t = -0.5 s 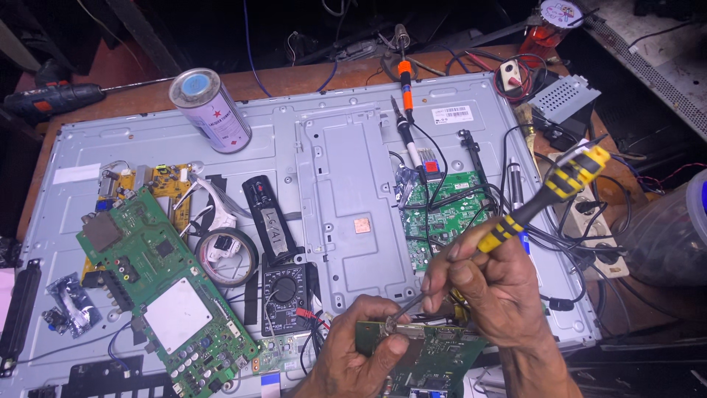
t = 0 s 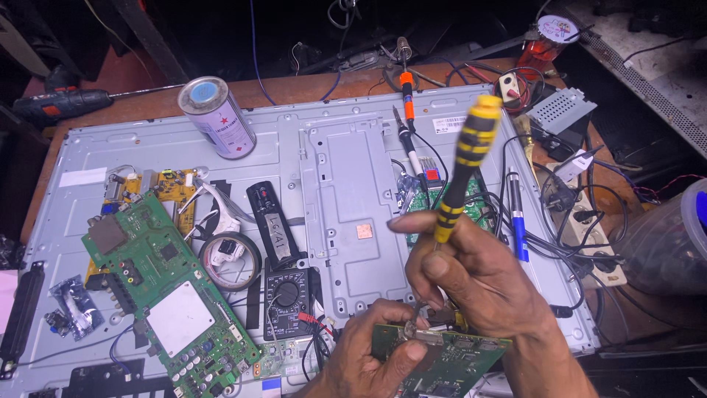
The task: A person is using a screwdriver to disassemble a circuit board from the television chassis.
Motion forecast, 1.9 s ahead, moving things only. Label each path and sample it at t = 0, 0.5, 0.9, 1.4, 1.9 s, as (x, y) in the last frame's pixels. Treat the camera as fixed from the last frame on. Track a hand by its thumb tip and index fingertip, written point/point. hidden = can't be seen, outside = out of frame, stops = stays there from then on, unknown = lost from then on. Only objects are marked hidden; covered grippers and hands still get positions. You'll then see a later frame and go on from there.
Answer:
yellow and black screwdriver: (451, 210) (430, 208) (503, 223) (548, 260) (584, 345)
right hand: (435, 266)/(402, 228) (420, 262)/(404, 255) (455, 275)/(446, 271) (482, 302)/(454, 295) outside/(638, 397)

